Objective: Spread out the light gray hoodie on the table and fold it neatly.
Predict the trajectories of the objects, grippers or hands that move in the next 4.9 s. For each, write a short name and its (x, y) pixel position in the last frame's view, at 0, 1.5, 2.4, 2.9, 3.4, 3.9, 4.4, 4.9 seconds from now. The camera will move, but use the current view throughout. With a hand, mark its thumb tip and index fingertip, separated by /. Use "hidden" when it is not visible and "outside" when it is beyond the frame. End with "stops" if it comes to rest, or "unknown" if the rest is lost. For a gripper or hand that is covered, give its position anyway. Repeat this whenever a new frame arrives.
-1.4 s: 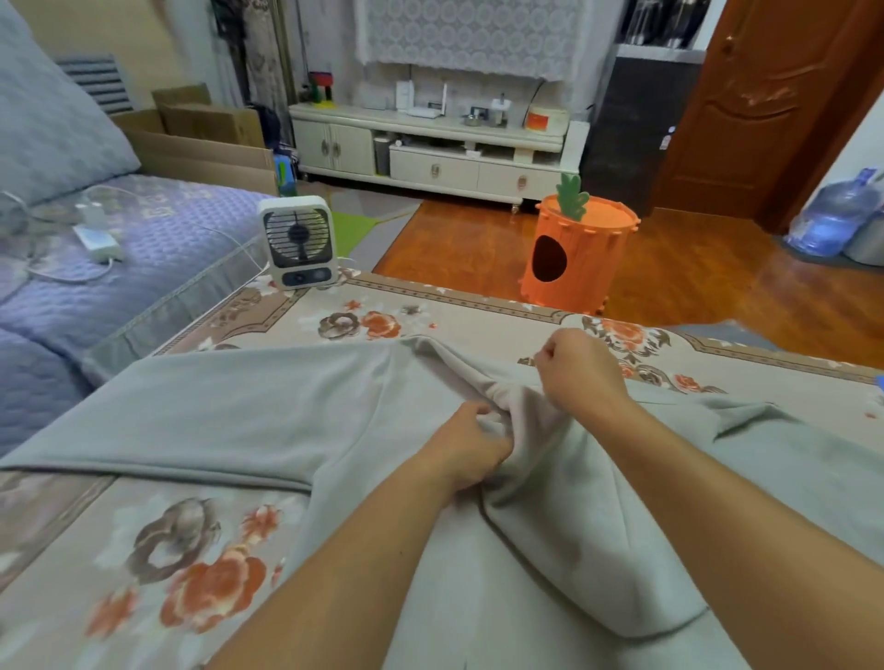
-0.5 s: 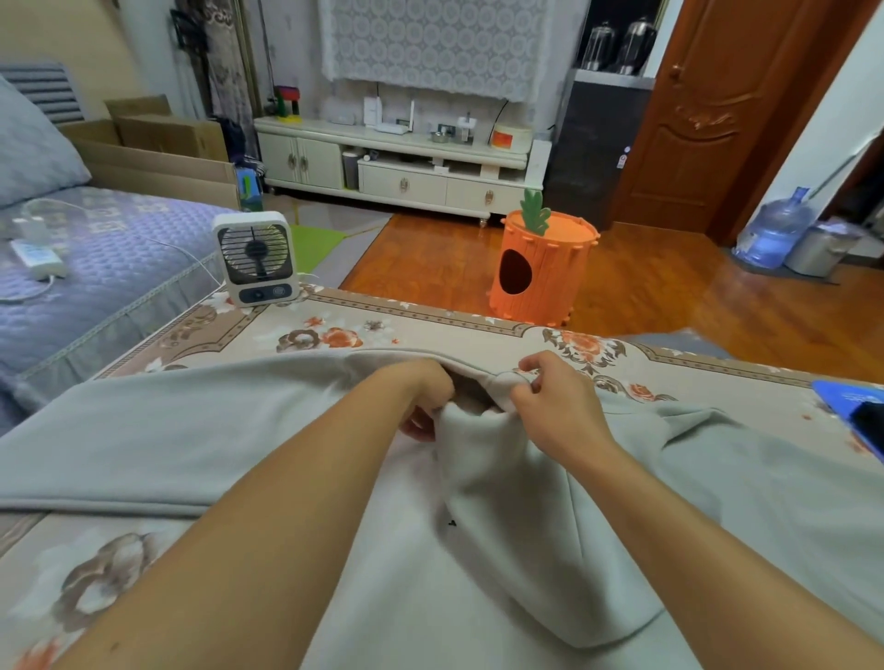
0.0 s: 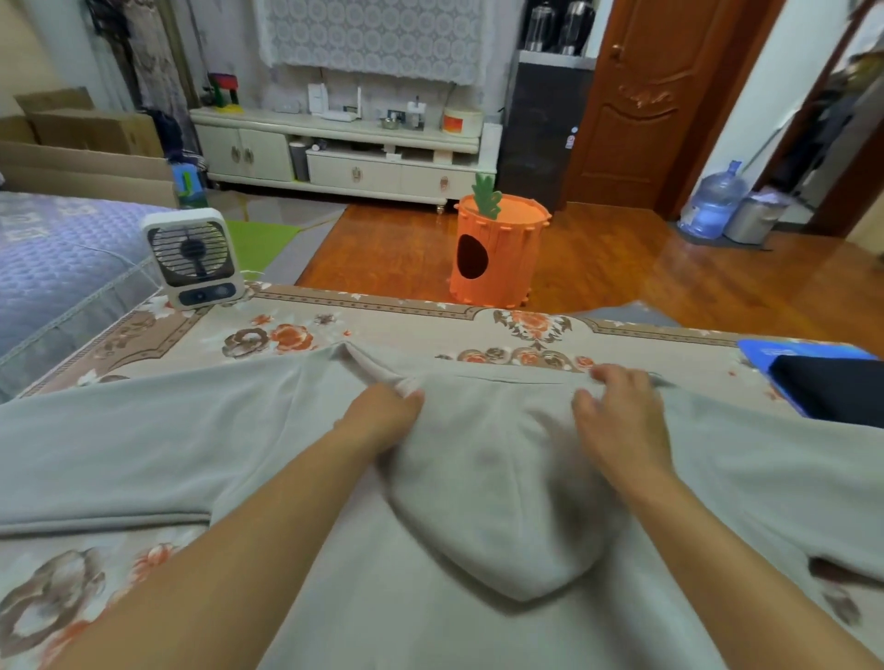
light gray hoodie: (477, 525) (501, 523) (494, 516) (491, 506) (505, 504) (531, 476) (547, 483) (538, 483)
left hand: (426, 383)/(405, 406) (485, 437)/(477, 395) (413, 348)/(397, 360) (386, 379)/(382, 356) (522, 446)/(513, 413) (615, 380)/(592, 366) (590, 396)/(593, 387) (610, 408)/(601, 380)
right hand: (575, 388)/(577, 375) (559, 375)/(580, 380) (567, 407)/(581, 398) (610, 406)/(623, 396) (592, 381)/(597, 384) (665, 395)/(658, 364) (674, 397)/(660, 372) (668, 370)/(675, 344)

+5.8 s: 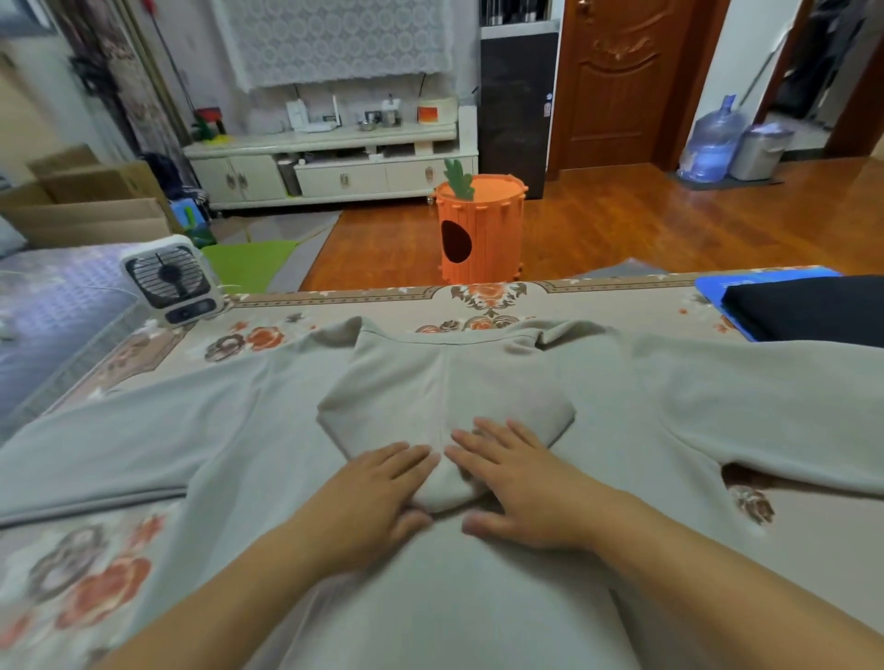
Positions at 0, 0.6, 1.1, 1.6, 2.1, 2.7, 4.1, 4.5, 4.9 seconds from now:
light gray hoodie: (449, 477) (479, 507) (500, 464) (507, 455) (470, 524) (453, 528) (446, 505) (415, 516) (344, 463)
left hand: (427, 518)/(433, 461) (516, 485)/(503, 436) (680, 494)/(654, 450) (686, 498)/(659, 450) (310, 328)/(364, 343) (320, 491)/(331, 457) (468, 465)/(457, 416) (334, 491)/(323, 443) outside
right hand: (465, 499)/(447, 445) (598, 481)/(589, 444) outside outside (474, 421)/(461, 355) (704, 449)/(698, 397) (532, 385)/(545, 356) (430, 424)/(443, 391) (170, 446)/(184, 400)

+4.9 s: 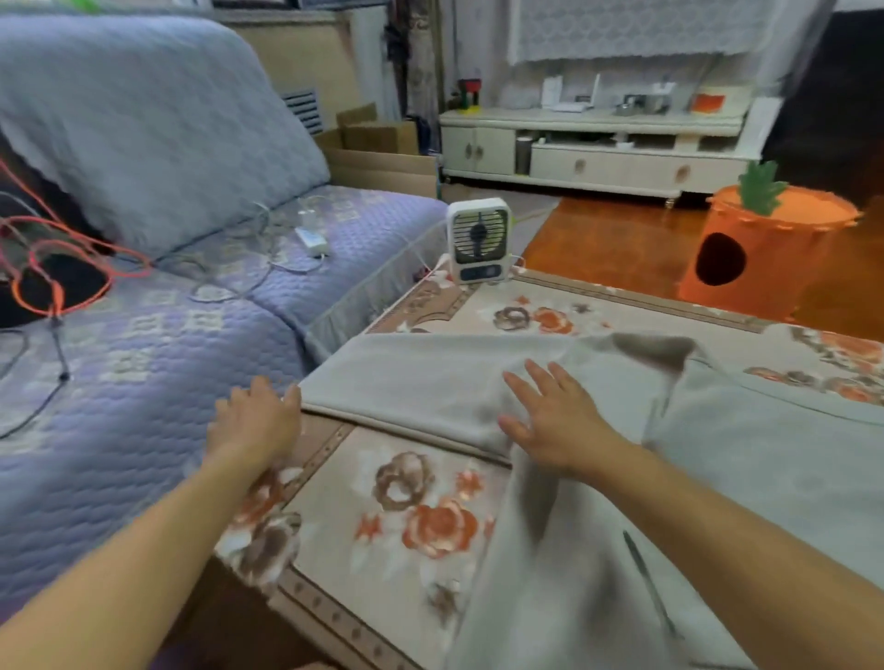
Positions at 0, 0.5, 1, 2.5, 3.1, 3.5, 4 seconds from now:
light gray hoodie: (691, 511) (657, 486) (696, 511) (822, 616) (765, 583) (714, 558) outside
left hand: (294, 394)/(266, 395) (278, 388)/(282, 368) (299, 292)/(269, 243) (680, 411)/(660, 373) (533, 448)/(509, 429) (533, 377)/(530, 375) (859, 543)/(799, 473)
right hand: (505, 412)/(512, 369) (485, 417)/(483, 388) (483, 349)/(495, 340) outside (723, 399)/(732, 370) (812, 389)/(838, 377) outside

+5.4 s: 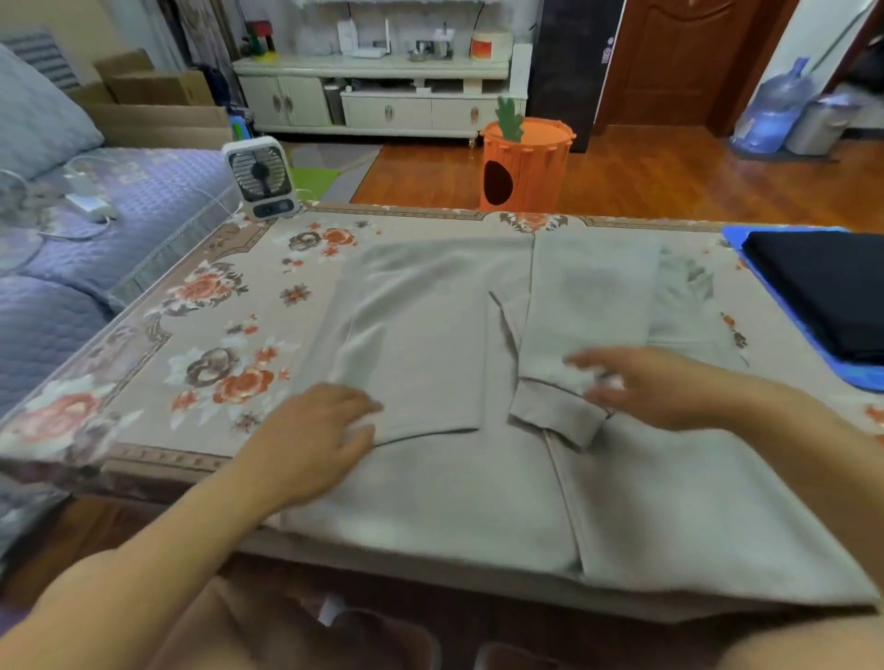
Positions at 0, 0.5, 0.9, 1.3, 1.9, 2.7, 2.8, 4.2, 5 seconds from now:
light gray hoodie: (518, 407) (496, 364) (498, 341) (498, 351) (508, 390) (522, 398) (528, 385) (522, 369) (519, 380)
left hand: (373, 426)/(383, 407) (339, 268)/(331, 262) (362, 241)/(356, 234) (409, 288)/(399, 267) (385, 565)/(431, 479) (296, 513)/(353, 509) (293, 454)/(332, 472) (432, 404)/(413, 360) (400, 488)/(459, 447)
right hand: (592, 404)/(570, 367) (488, 283)/(493, 266) (490, 292)/(493, 278) (493, 295)/(494, 279) (573, 574)/(555, 471) (772, 545)/(712, 542) (769, 486)/(718, 499) (615, 412)/(615, 380) (660, 502)/(597, 429)

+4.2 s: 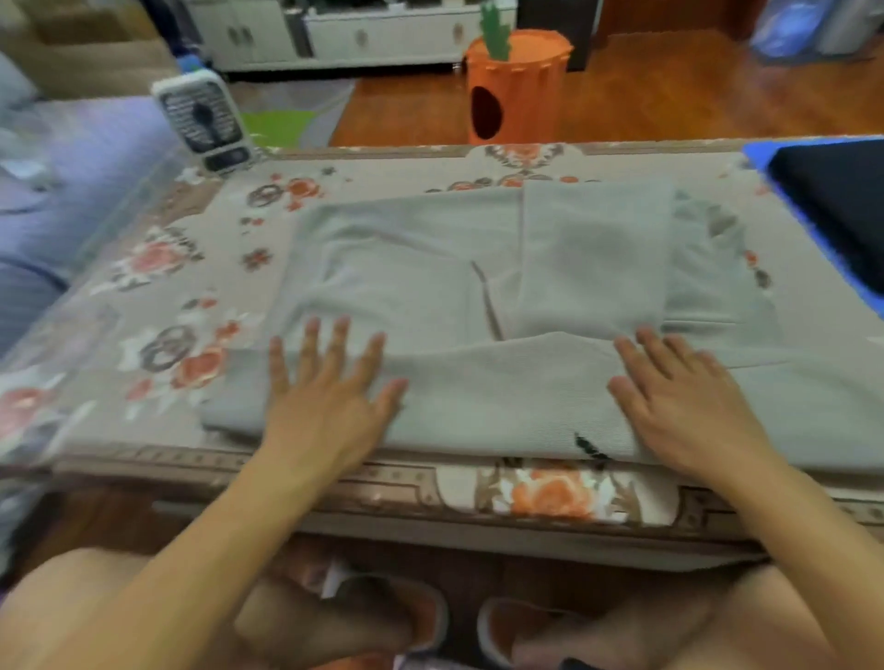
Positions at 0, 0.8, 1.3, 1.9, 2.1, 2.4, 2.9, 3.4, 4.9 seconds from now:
light gray hoodie: (511, 332) (507, 346) (503, 345) (496, 339) (496, 318) (506, 367) (511, 380) (522, 377) (525, 384)
left hand: (408, 380)/(386, 329) (377, 476)/(443, 425) (458, 351)/(460, 316) (397, 213)/(388, 211) (403, 208)/(380, 209) (340, 263)/(344, 250) (300, 341)/(330, 335) (306, 382)/(318, 380) (303, 374)/(301, 380)
right hand: (619, 377)/(620, 337) (672, 477)/(599, 398) (579, 336)/(571, 307) (580, 203)/(584, 195) (603, 203)/(623, 194) (701, 240)/(697, 227) (742, 356)/(694, 335) (729, 360)/(712, 344) (609, 371)/(581, 348)

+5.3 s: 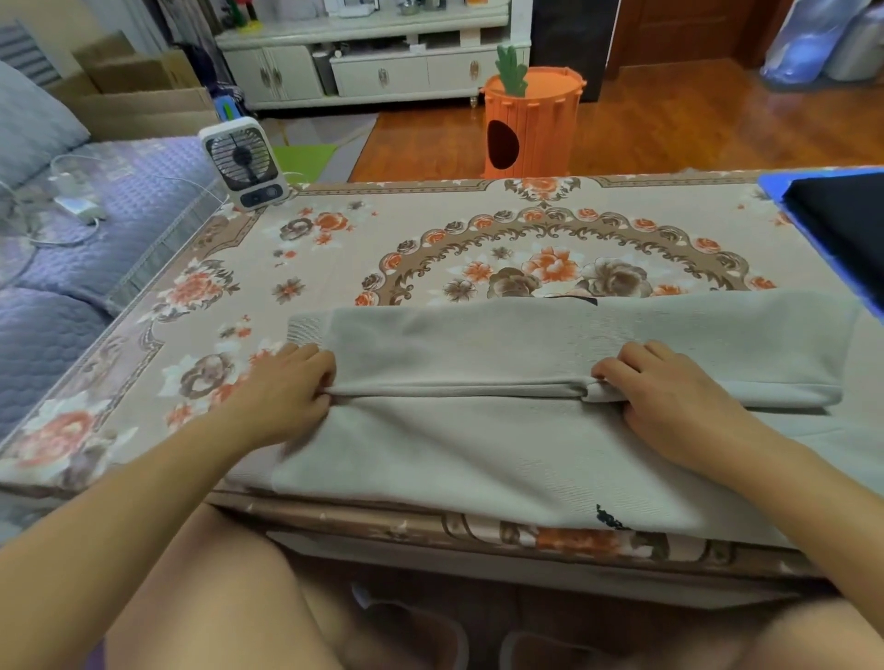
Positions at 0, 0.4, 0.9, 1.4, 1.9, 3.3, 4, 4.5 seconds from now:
light gray hoodie: (546, 414) (548, 411) (528, 416) (519, 415) (555, 413) (508, 410) (555, 395) (590, 408)
left hand: (323, 396)/(323, 385) (331, 400)/(336, 404) (598, 378)/(600, 335) (597, 374)/(597, 332) (372, 336)/(359, 301) (236, 329)/(225, 344) (596, 161)/(575, 191) (713, 363)/(705, 378)
right hand: (630, 400)/(603, 380) (631, 404)/(604, 382) (686, 299)/(681, 267) (727, 303)/(744, 281) (557, 337)/(563, 306) (520, 376)/(515, 337) (627, 435)/(614, 361) (732, 431)/(691, 410)

